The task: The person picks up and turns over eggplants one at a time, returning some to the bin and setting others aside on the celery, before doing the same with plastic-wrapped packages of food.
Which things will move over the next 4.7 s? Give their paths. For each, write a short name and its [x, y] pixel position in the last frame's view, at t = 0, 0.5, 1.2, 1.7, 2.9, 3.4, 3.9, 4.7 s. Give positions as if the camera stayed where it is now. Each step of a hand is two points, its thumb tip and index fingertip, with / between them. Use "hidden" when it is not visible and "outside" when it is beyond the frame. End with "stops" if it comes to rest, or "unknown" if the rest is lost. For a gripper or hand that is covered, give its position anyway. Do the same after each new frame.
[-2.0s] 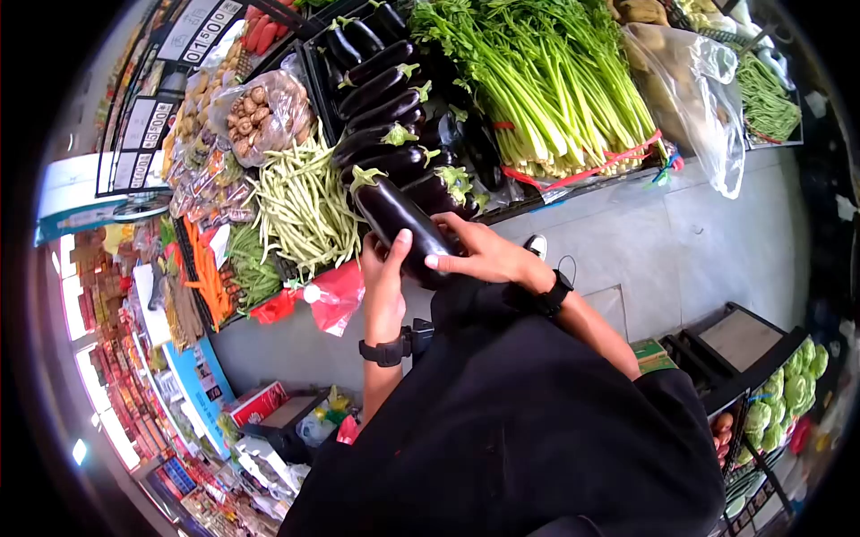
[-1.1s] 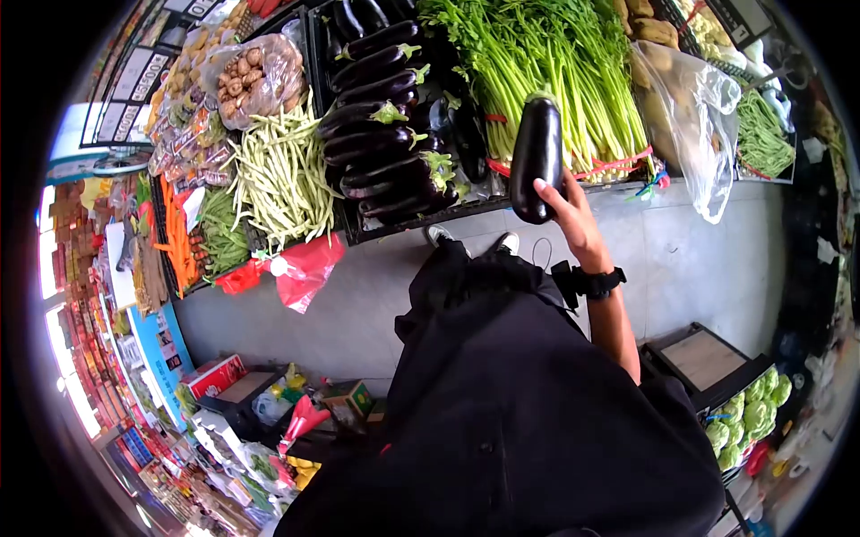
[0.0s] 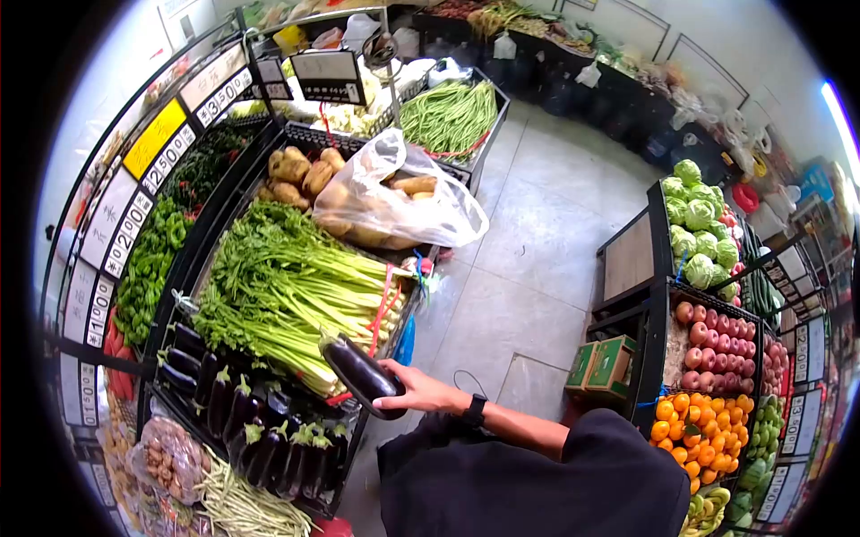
dark purple eggplant: [363, 376] [368, 370] [362, 380] [354, 387] [313, 437] [295, 466] [295, 457] [343, 433]
left hand: [362, 483]/[371, 489] [356, 482]/[369, 489] [345, 482]/[338, 478] [343, 490]/[340, 491] [325, 467]/[311, 458] [308, 502]/[290, 481] [316, 485]/[291, 464] [359, 443]/[350, 437]
right hand: [376, 403]/[372, 365] [379, 396]/[378, 363] [374, 403]/[375, 368] [367, 404]/[368, 379] [337, 456]/[321, 423] [336, 479]/[302, 451] [343, 477]/[307, 443] [364, 440]/[373, 422]

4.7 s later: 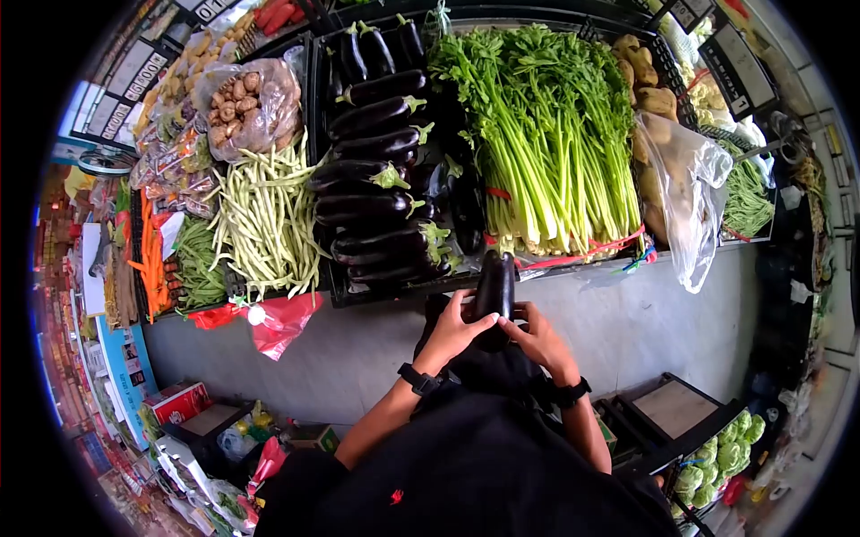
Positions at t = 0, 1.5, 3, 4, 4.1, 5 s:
dark purple eggplant: [494, 293] [458, 165] [436, 170] stops
dark purple eggplant: [376, 246] [360, 202] [426, 304] [484, 295] [476, 276] [464, 221]
left hand: [494, 315]/[479, 294] [335, 208]/[326, 186] [395, 355]/[407, 326] [493, 329]/[485, 318] [483, 313]/[473, 301] [379, 290]/[377, 258]
right hand: [502, 319]/[514, 308] [453, 185]/[476, 168] [463, 287]/[486, 236] [477, 300]/[489, 293] [467, 284]/[482, 276] [452, 252]/[474, 219]

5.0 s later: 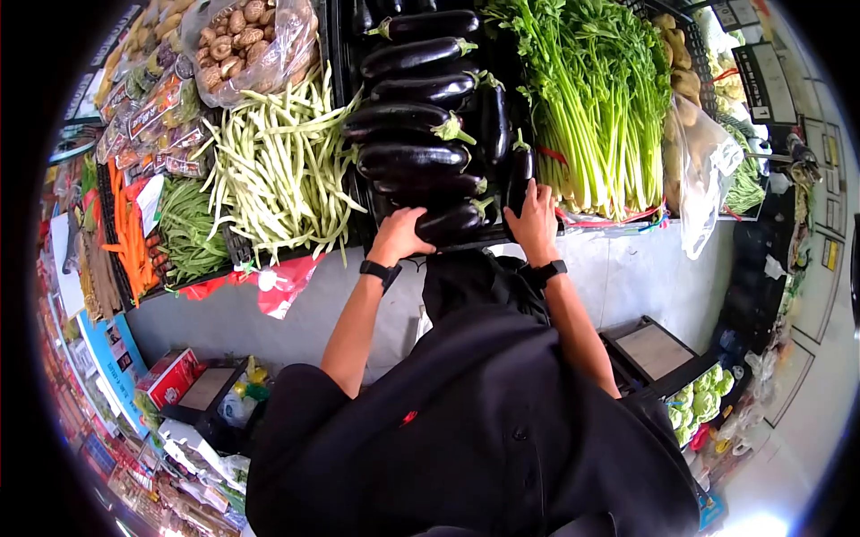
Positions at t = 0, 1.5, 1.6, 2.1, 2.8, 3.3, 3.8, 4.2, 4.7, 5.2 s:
dark purple eggplant: [494, 122] [515, 51] [511, 43] [503, 54] stops
dark purple eggplant: [410, 158] [410, 158] [410, 158] [410, 158] [396, 155] [417, 182] [439, 263] [387, 205] [380, 210] [357, 223]
left hand: [430, 248]/[424, 212] [524, 66]/[506, 56] [509, 60]/[499, 46] [397, 194]/[399, 190] [345, 220]/[344, 205] [408, 261]/[401, 235] [366, 258]/[393, 275] [385, 229]/[367, 205] [393, 231]/[362, 211] [378, 235]/[352, 230]
right hand: [508, 210]/[534, 181] [523, 62]/[530, 57] [509, 71]/[532, 54] [451, 117]/[449, 98] [401, 178]/[387, 138] [424, 189]/[415, 166] [468, 234]/[454, 219] [400, 252]/[402, 226] [441, 199]/[433, 163] [431, 214]/[440, 173]

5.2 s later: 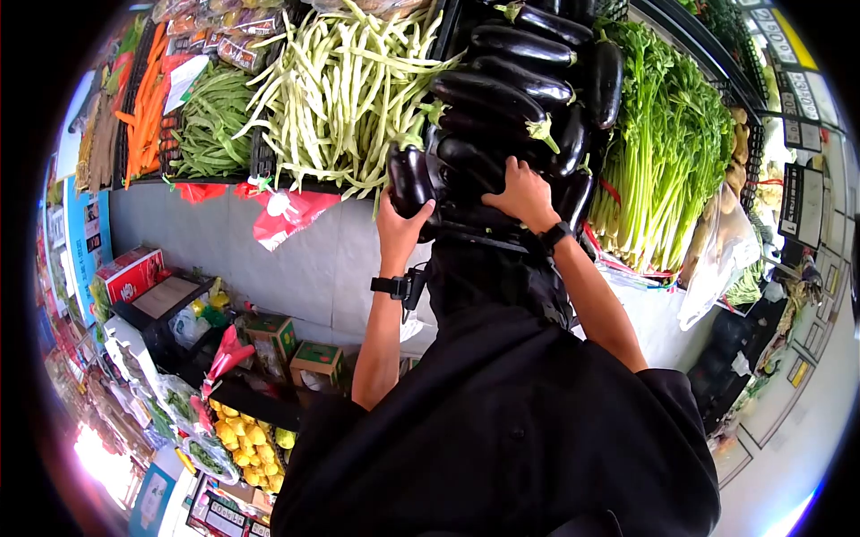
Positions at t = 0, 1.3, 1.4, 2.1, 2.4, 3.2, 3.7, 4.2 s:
dark purple eggplant: [476, 164] [466, 212] [461, 191] [465, 170] [465, 170] [465, 170] [465, 170] [476, 162]
dark purple eggplant: [489, 97] [489, 97] [489, 97] [484, 114] [528, 121] [569, 216] [520, 175] [510, 184]
left hand: [432, 201]/[402, 186] [424, 207]/[393, 175] [424, 207]/[394, 175] [426, 193]/[394, 171] [426, 196]/[391, 170] [541, 240]/[546, 194] [514, 213]/[516, 197] [477, 196]/[455, 155]
right hand: [487, 201]/[511, 165] [483, 197]/[464, 210] [481, 176]/[458, 190] [502, 153]/[525, 119] [543, 161]/[561, 151] [611, 250]/[630, 200] [530, 202]/[533, 181] [493, 191]/[524, 186]

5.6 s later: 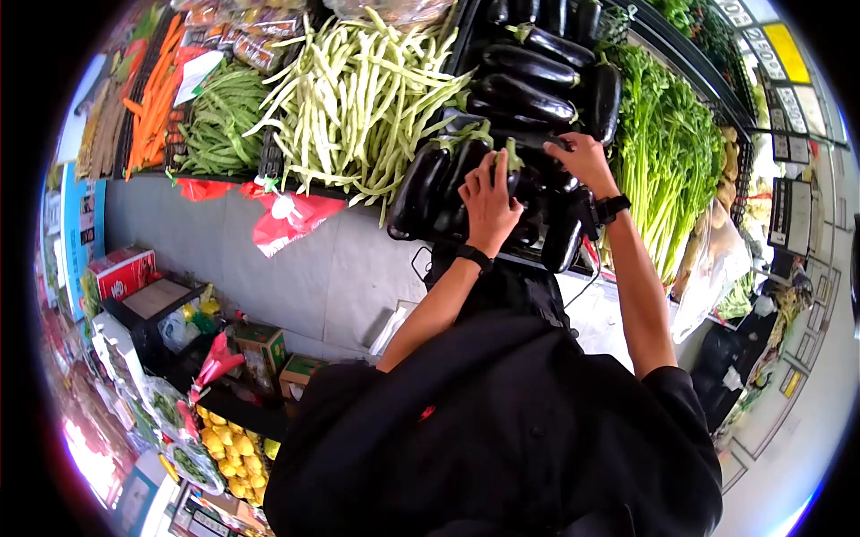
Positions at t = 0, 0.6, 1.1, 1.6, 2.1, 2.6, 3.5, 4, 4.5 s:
dark purple eggplant: [419, 189] [419, 189] [419, 189] [419, 189] [427, 172] [432, 163] [428, 174] stops
dark purple eggplant: [537, 153] [582, 195] [579, 212] [547, 219] [529, 204] [531, 196] [537, 207] stops
dark purple eggplant: [528, 98] [528, 98] [528, 98] [528, 98] [528, 98] [528, 98] [528, 98] [521, 93] [545, 107]
left hand: [511, 200]/[502, 151] [540, 200]/[529, 162] [564, 255]/[559, 219] [507, 209]/[502, 188] [436, 193]/[409, 167] [440, 187]/[411, 161] [480, 121]/[468, 98] [507, 104]/[495, 87] [526, 97]/[511, 96]
right hand: [547, 146]/[560, 141] [608, 238]/[592, 230] [590, 239]/[572, 225] [537, 206]/[551, 210] [515, 209]/[537, 211] [516, 203]/[541, 207] [549, 217]/[555, 207] [531, 121]/[541, 88] [551, 132]/[552, 128]

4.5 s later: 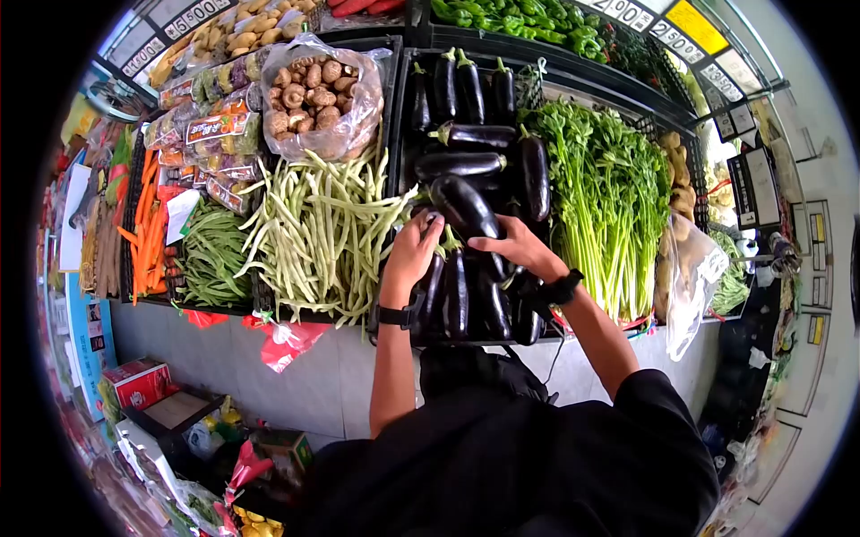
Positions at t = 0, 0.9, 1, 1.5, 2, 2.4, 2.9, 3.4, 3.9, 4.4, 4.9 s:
dark purple eggplant: [468, 215] [468, 375] [477, 383] [543, 387] [479, 134] [449, 83] [449, 80] [518, 63] [507, 67] [453, 64] [455, 69]
left hand: [443, 220]/[436, 216] [451, 385]/[426, 358] [455, 392]/[428, 369] [510, 433]/[472, 387] [441, 154]/[431, 142] [425, 95]/[410, 77] [424, 92]/[413, 68] [453, 73]/[432, 79] [453, 84]/[440, 76] [431, 80]/[415, 52] [428, 78]/[434, 50]
right hand: [473, 243]/[480, 231] [510, 399]/[501, 370] [526, 401]/[517, 369] [595, 406]/[603, 362] [542, 140]/[536, 128] [487, 92]/[492, 84] [476, 94]/[481, 72] [540, 92]/[548, 84] [530, 94]/[540, 89] [479, 79]/[492, 68] [494, 104]/[506, 102]

